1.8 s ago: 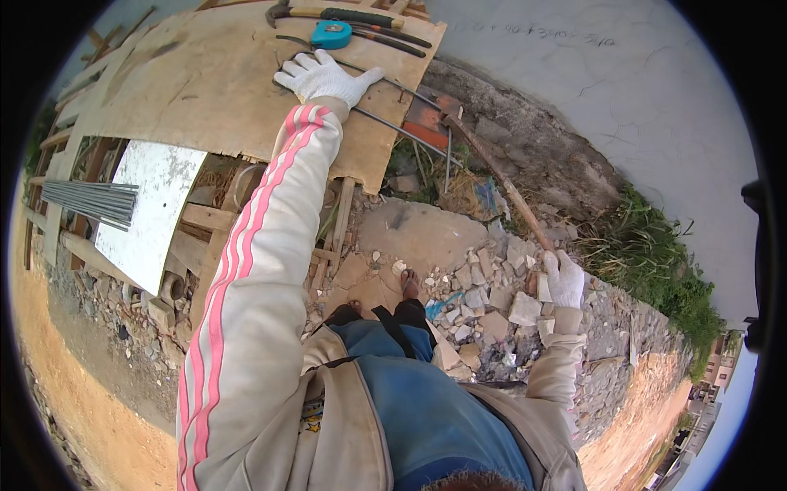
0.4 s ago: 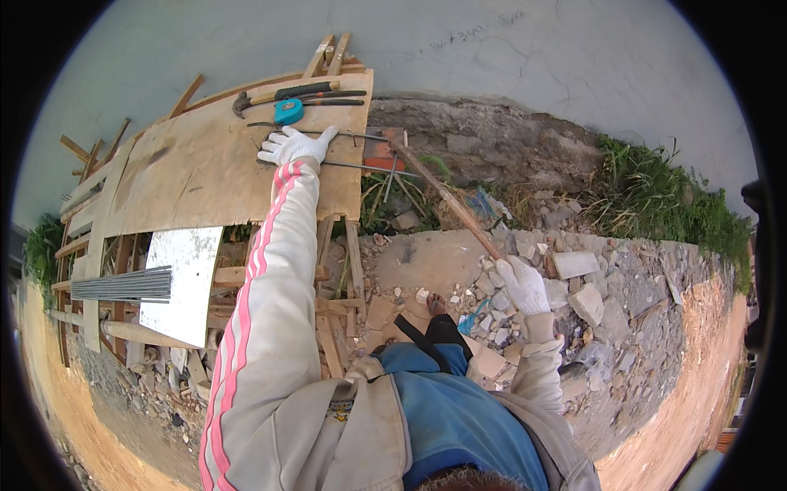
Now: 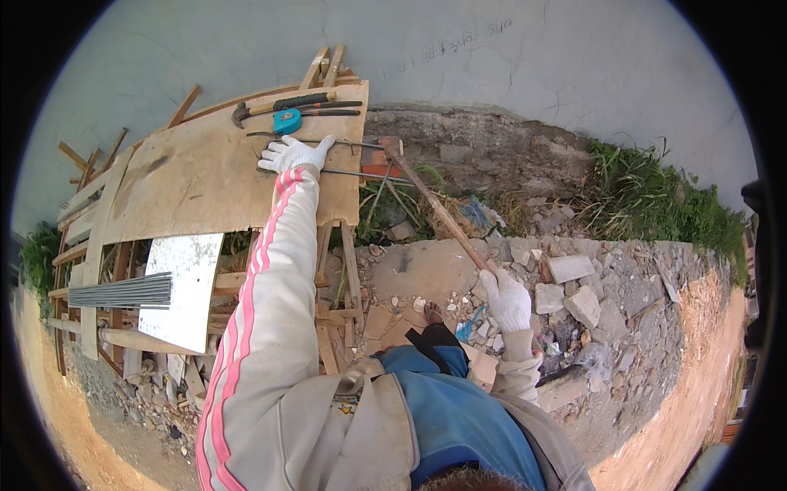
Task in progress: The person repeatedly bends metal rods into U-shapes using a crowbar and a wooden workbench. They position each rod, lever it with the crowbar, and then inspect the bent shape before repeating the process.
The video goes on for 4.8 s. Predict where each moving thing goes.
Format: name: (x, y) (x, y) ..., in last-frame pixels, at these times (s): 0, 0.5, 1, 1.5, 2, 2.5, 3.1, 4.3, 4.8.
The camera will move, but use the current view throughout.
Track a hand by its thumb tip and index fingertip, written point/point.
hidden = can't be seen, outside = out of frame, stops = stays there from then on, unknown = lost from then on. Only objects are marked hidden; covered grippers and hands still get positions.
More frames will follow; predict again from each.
rusty metal bending bar (crowbar): (443, 214) (453, 197) (407, 150) (416, 106) (385, 130) (377, 129) (448, 151) (461, 130) (458, 129)
thin metal rod bent into a rectangular loop: (344, 158) (337, 164) (334, 171) (343, 124) (329, 166) (328, 172) (332, 170) stops
left hand: (333, 142)/(281, 138) (327, 143)/(283, 138) (328, 151)/(318, 146) (317, 124)/(315, 116) (321, 179)/(309, 176) (333, 152)/(290, 150) stops
right hand: (484, 274)/(494, 282) (497, 261)/(511, 267) (409, 186)/(409, 193) (418, 145)/(417, 147) (401, 160)/(403, 162) (399, 162)/(402, 161) (472, 178)/(480, 177) (470, 117)/(479, 112) (470, 118)/(478, 111)

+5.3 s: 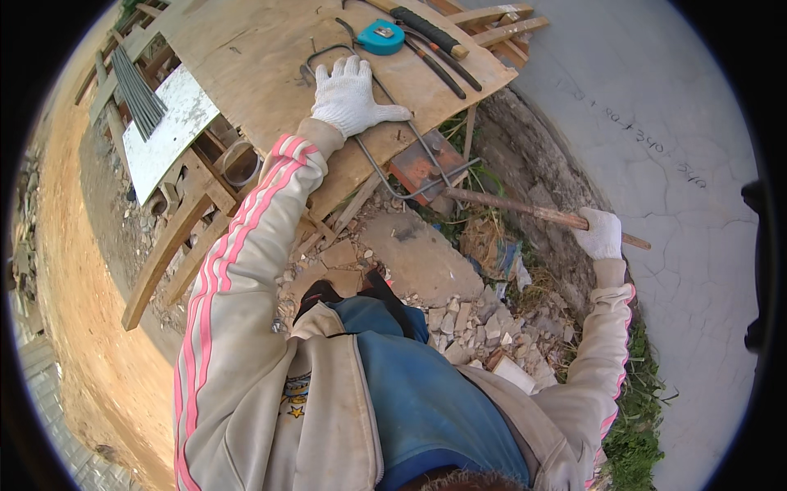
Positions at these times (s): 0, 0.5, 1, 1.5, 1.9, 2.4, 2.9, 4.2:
rusty metal bending bar (crowbar): (548, 215) (544, 224) (535, 255) (499, 289) (459, 291) (446, 306) (439, 315) (342, 306)
thin metal rod bent into a rectangular loop: (384, 128) (383, 127) (383, 126) (391, 119) (396, 120) (397, 116) (394, 114) (402, 113)
left hand: (405, 114)/(361, 63) (406, 116)/(361, 67) (409, 113)/(363, 61) (417, 112)/(373, 54) (424, 110)/(379, 53) (422, 108)/(375, 55) (421, 107)/(374, 55) (427, 111)/(382, 56)
right hand: (571, 220)/(582, 224) (568, 227)/(580, 236) (554, 272)/(562, 274) (498, 317)/(505, 325) (436, 333)/(446, 345) (423, 399)/(426, 402) (411, 422)/(399, 432) (275, 391)/(256, 387)

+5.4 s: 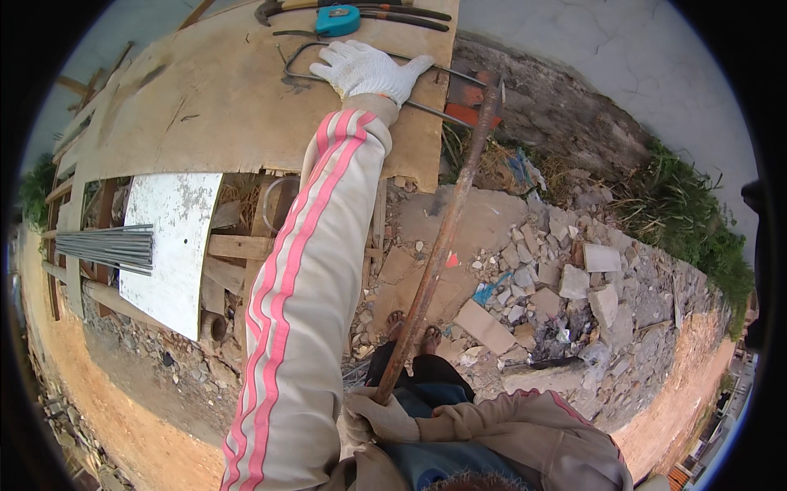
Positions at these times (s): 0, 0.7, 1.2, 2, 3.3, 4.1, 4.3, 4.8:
rusty metal bending bar (crowbar): (446, 233) (433, 233) (618, 157) (512, 70) (523, 89) (503, 84) (497, 83) (498, 90)
thin metal rod bent into a rectangular loop: (393, 81) (397, 82) (403, 80) (379, 103) (441, 179) (445, 173) (445, 173) (454, 179)
left hand: (423, 62)/(343, 40) (421, 64)/(341, 46) (403, 58)/(349, 47) (289, 76)/(266, 83) (388, 262)/(406, 262) (387, 265)/(383, 271) (393, 262)/(385, 270) (406, 267)/(404, 271)
right hand: (343, 394)/(354, 412) (361, 421)/(372, 427) (484, 354)/(487, 362) (502, 73)/(504, 67) (509, 98)/(507, 102) (494, 94)/(501, 105) (489, 91)/(502, 107) (485, 106)/(503, 110)

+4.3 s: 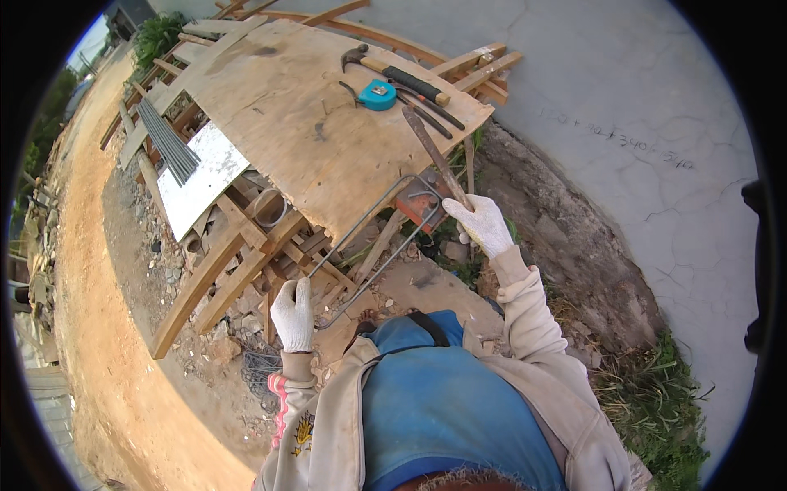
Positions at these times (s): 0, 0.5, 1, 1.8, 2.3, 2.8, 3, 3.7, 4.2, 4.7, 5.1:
rusty metal bending bar (crowbar): (462, 199) (468, 206) (472, 211) (464, 210) (482, 266) (491, 276) (520, 271) (468, 205) (474, 218) (474, 221) (520, 257)
left hand: (304, 280)/(301, 283) (311, 289)/(313, 293) (306, 269)/(309, 281) (286, 265)/(294, 282) (288, 259)/(297, 271) (290, 255)/(296, 267) (290, 254)/(292, 267) (296, 253)/(299, 262) (284, 253)/(286, 254) stops
right hand: (446, 203)/(460, 220) (444, 214)/(467, 224) (450, 216)/(471, 229) (451, 212)/(463, 228) (478, 291)/(485, 286) (486, 293)/(493, 284) (507, 290)/(515, 293) (453, 217)/(457, 220) (455, 228)/(459, 231) (459, 224)/(465, 230) (521, 268)/(532, 272)

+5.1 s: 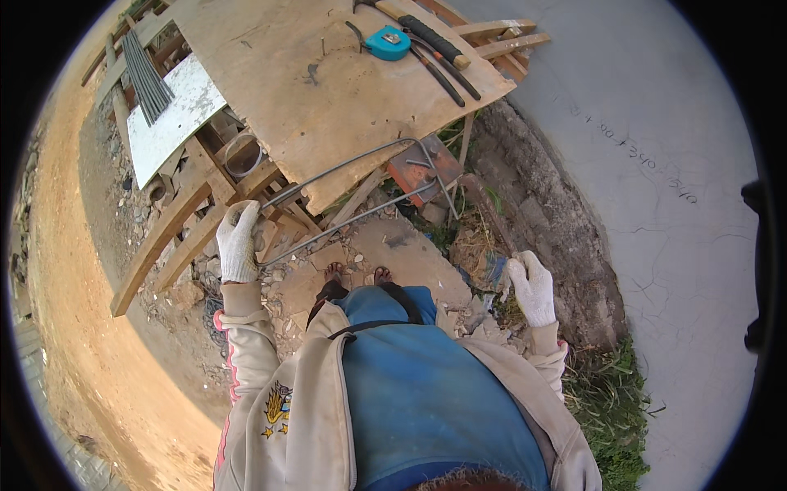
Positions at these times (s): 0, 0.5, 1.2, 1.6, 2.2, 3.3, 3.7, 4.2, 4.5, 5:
rusty metal bending bar (crowbar): (510, 248) (524, 224) (533, 206) (532, 208) (528, 216) (446, 272) (438, 303) (443, 300) (436, 304) (436, 325)
left hand: (253, 204)/(255, 206) (258, 201)/(257, 205) (257, 200)/(256, 206) (257, 200)/(257, 206) (259, 196)/(258, 201) (290, 196)/(298, 205) (287, 195)/(292, 208) (282, 190)/(287, 207) (282, 188)/(287, 205) (288, 192)/(289, 207)
right hand: (510, 260)/(519, 266) (519, 233)/(537, 233) (523, 214)/(547, 213) (523, 217)/(545, 215) (515, 222)/(539, 224) (435, 265)/(447, 281) (425, 333)/(434, 336) (429, 381)/(433, 383) (420, 380)/(424, 384) (418, 418)/(409, 423)

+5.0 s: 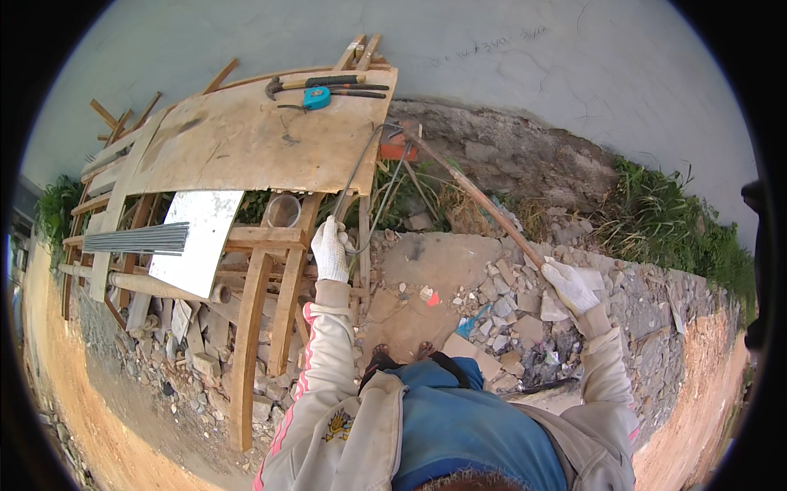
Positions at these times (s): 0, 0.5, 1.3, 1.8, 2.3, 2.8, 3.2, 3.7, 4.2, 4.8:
rusty metal bending bar (crowbar): (489, 209) (442, 234) (458, 220) (450, 224) (420, 235) (387, 251) (441, 237) (495, 230) (473, 256) (450, 282)
thin metal rod bent into a rectangular loop: (371, 188) (374, 189) (375, 188) (375, 189) (375, 189) (375, 191) (387, 184) (410, 271) (359, 405) hidden
left hand: (332, 217)/(339, 227) (339, 218)/(349, 224) (339, 218)/(350, 224) (339, 216)/(349, 226) (340, 220)/(350, 228) (339, 219)/(351, 226) (357, 220)/(367, 219) (372, 291)/(377, 290) (357, 411)/(369, 405) (377, 380)/(378, 381)
right hand: (545, 274)/(545, 290) (467, 317)/(461, 332) (500, 308)/(497, 321) (483, 313)/(477, 325) (425, 327)/(424, 342) (361, 318)/(365, 330) (434, 327)/(436, 327) (500, 292)/(506, 283) (489, 294)/(493, 292) (478, 290)/(483, 291)

